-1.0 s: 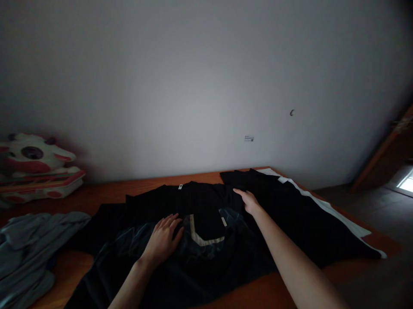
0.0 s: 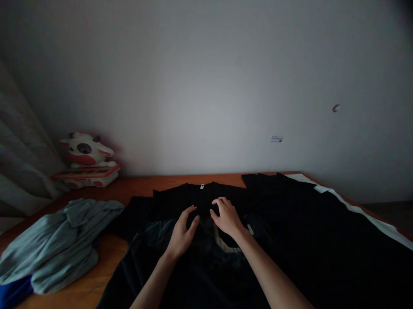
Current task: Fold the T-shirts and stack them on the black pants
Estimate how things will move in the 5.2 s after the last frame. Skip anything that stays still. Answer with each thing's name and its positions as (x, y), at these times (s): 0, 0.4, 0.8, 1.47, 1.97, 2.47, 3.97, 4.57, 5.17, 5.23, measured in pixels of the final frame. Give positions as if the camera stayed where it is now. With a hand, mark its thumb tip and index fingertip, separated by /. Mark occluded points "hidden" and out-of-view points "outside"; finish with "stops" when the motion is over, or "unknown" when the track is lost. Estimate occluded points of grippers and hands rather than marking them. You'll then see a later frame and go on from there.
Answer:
left hand: (197, 217)/(196, 208) (136, 203)/(140, 196) (107, 210)/(110, 207) (129, 208)/(124, 211) (140, 288)/(151, 256) unknown
right hand: (214, 210)/(213, 204) (216, 215)/(214, 212) (216, 216)/(213, 214) (185, 258)/(185, 244) (250, 292)/(235, 249) (272, 267)/(271, 260) (191, 228)/(189, 216) (179, 218)/(182, 216) (188, 214)/(188, 206) (189, 212)/(188, 205)

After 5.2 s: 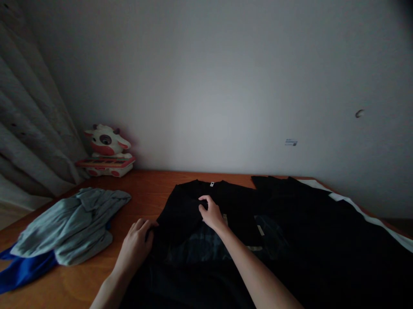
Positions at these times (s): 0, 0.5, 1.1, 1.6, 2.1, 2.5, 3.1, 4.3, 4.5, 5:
black T-shirt with a dark graphic print: (212, 241) (213, 240) (213, 239) (214, 237) (214, 236) (216, 235) (217, 235) (216, 236) (213, 235) (216, 232)
left hand: (151, 229)/(158, 227) (158, 229)/(162, 227) (157, 233)/(163, 227) (189, 201)/(192, 195) (191, 199)/(189, 194) (190, 204)/(191, 202) (194, 230)/(193, 226) (181, 220)/(189, 215) (177, 218)/(188, 214) (173, 219)/(182, 213)
right hand: (200, 207)/(199, 200) (198, 206)/(195, 205) (200, 210)/(201, 200) (196, 221)/(194, 210) (192, 224)/(192, 209) (203, 212)/(206, 199) (206, 210)/(205, 200) (195, 226)/(200, 209) (203, 211)/(205, 204) (295, 202)/(306, 208)

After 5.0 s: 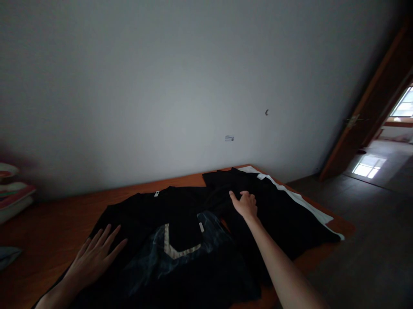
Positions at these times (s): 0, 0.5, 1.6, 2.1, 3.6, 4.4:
left hand: (106, 256)/(123, 242) (178, 213)/(179, 207) (166, 218)/(161, 212) (176, 225)/(178, 217) (174, 228)/(175, 219) (180, 238)/(174, 220)
right hand: (232, 192)/(241, 194) (223, 196)/(224, 191) (205, 227)/(198, 223) (208, 226)/(202, 221) (200, 235)/(194, 235) (184, 203)/(190, 194)

